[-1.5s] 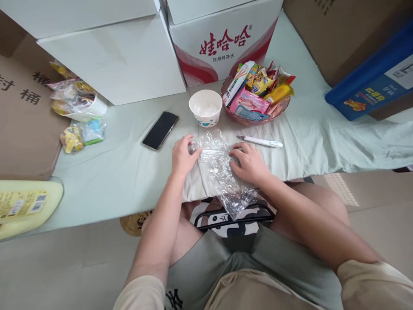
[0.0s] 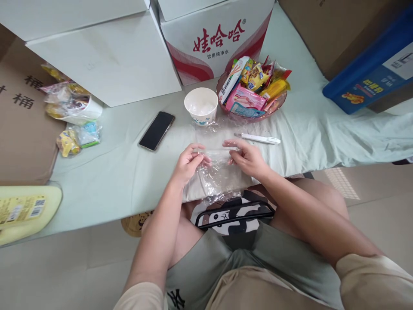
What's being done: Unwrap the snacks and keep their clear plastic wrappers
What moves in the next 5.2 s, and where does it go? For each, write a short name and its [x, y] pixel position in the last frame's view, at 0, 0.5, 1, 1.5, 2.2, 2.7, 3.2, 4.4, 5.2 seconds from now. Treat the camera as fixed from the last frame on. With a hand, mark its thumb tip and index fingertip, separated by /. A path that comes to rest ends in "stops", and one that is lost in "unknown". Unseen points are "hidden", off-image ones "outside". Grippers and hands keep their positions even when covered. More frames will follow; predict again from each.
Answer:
clear plastic wrapper: [217, 165] [216, 170] [214, 163] [213, 149] [212, 150] [214, 148] [215, 151] hidden hidden
left hand: [207, 156]/[203, 151] [200, 153]/[201, 156] [201, 159]/[192, 138] [198, 149]/[199, 149] [198, 155]/[189, 147] [212, 155]/[201, 139] [216, 147]/[212, 145] [211, 105]/[207, 104] [202, 130]/[200, 127]
right hand: [229, 152]/[221, 147] [230, 158]/[226, 164] [226, 156]/[226, 143] [220, 148]/[216, 152] [223, 149]/[228, 136] [220, 151]/[226, 153] [221, 147]/[223, 144] [230, 130]/[231, 136] [252, 124]/[251, 119]

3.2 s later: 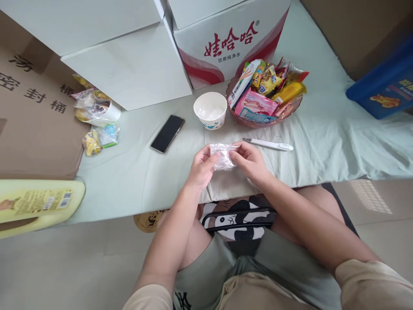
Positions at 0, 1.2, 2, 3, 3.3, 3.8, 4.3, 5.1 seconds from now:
red bowl of snacks: [265, 93] [265, 93] [268, 94] [318, 54] [320, 48] [310, 21] [304, 8] [304, 8]
left hand: [223, 154]/[220, 150] [221, 108]/[217, 107] [211, 134]/[209, 131] [257, 119]/[259, 115] [251, 118]/[256, 112] [250, 120]/[256, 114] [252, 119]/[257, 112] [179, 152]/[188, 165]
right hand: [229, 153]/[232, 150] [239, 136]/[239, 142] [263, 129]/[262, 124] [309, 88]/[319, 77] [295, 98]/[298, 87] [279, 78]/[287, 66] [279, 104]/[280, 92] [192, 100]/[195, 101]

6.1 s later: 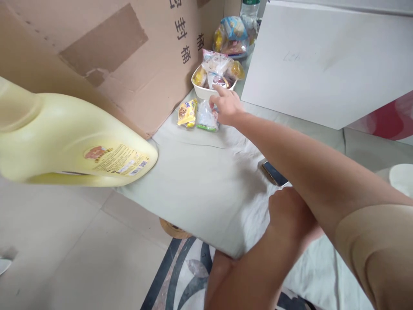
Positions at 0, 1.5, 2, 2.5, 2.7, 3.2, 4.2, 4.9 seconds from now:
white plastic tub: [214, 85] [236, 111] [398, 24] outside outside outside stops
clear plastic wrapper: hidden hidden [242, 151] [242, 151] [242, 151] [242, 151] [231, 156] outside
blue and brown snack packets: hidden hidden [242, 151] [242, 151] [242, 151] [242, 151] [231, 156] outside
left hand: [322, 210]/[317, 208] [334, 207]/[328, 209] [333, 207]/[328, 209] [347, 211]/[345, 216] [361, 217]/[358, 224] [353, 202]/[351, 209] [230, 158]/[226, 146] outside/[410, 226]
right hand: [212, 112]/[212, 109] [266, 91]/[266, 102] outside/[386, 89] unknown

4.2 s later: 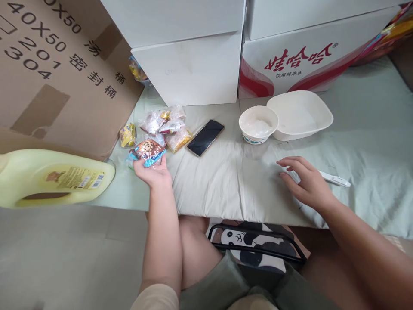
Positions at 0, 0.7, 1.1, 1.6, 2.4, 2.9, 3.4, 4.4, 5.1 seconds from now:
white utility knife: [326, 177] [326, 177] [326, 177] [310, 163] [288, 165] [309, 157] [316, 161] stops
clear plastic wrapper: [148, 152] [271, 169] [263, 155] [255, 153] [256, 157] [266, 166] [260, 164] [261, 161] [249, 178]
blue and brown snack packets: [148, 152] [271, 169] [261, 156] [252, 153] [253, 157] [263, 166] [268, 170] [266, 157] [255, 164]
left hand: [142, 154]/[142, 148] [256, 170]/[248, 153] [270, 166]/[257, 148] [258, 158]/[242, 139] [260, 163]/[247, 141] [261, 168]/[257, 150] [256, 156]/[250, 157] [245, 170]/[246, 172] [235, 160]/[231, 160]
right hand: [283, 173]/[276, 165] [269, 175]/[271, 167] [276, 175]/[274, 165] [312, 167]/[308, 166] [295, 166]/[285, 166] [313, 158]/[308, 154] [279, 177]/[273, 160] [296, 180]/[290, 181] [276, 178]/[264, 165]

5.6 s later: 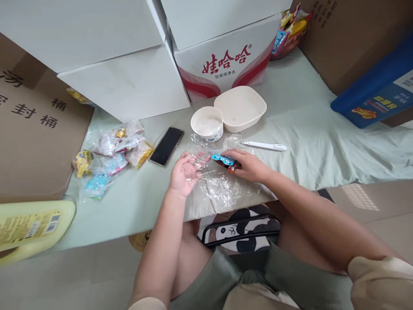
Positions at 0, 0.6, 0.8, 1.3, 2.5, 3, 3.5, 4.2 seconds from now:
clear plastic wrapper: [213, 177] [208, 166] [210, 166] [214, 171] [213, 173] [210, 170] [208, 172] [204, 169]
blue and brown snack packets: [225, 161] [247, 115] [238, 108] [240, 119] [244, 121] stops
left hand: [193, 157]/[192, 159] [187, 160]/[185, 162] [188, 159]/[187, 162] [189, 159]/[188, 162] [180, 153]/[179, 158] [167, 151]/[168, 158] [163, 152]/[165, 159] [157, 153]/[159, 160]
right hand: [231, 169]/[218, 156] [244, 126]/[245, 116] [239, 114]/[240, 109] [232, 122]/[238, 120] [245, 158]/[238, 155] [242, 154]/[242, 140] [243, 153]/[242, 147] [243, 170]/[239, 147]

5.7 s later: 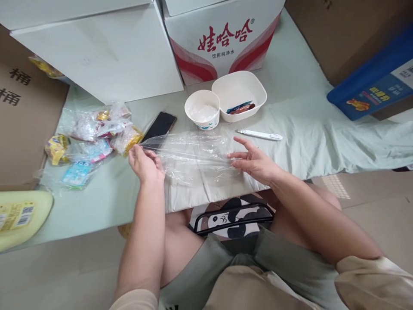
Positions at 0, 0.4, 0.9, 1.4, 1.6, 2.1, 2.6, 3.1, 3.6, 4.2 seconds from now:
clear plastic wrapper: [192, 157] [192, 155] [194, 154] [201, 149] [195, 145] [202, 156] [204, 158] [205, 158] [205, 154] [206, 152]
left hand: [136, 146]/[142, 149] [134, 146]/[140, 150] [136, 146]/[141, 149] [145, 149]/[146, 147] [230, 172]/[215, 154] [225, 158]/[225, 164] [225, 161]/[226, 167] [224, 160]/[224, 164] [225, 167]/[223, 166] [228, 169]/[224, 170]
right hand: [232, 165]/[232, 139] [236, 165]/[233, 136] [240, 159]/[243, 145] [249, 150]/[252, 139] [240, 159]/[239, 145] [229, 163]/[228, 161] [226, 163]/[230, 171] [228, 161]/[232, 169] [227, 170]/[227, 176] [230, 168]/[227, 171]

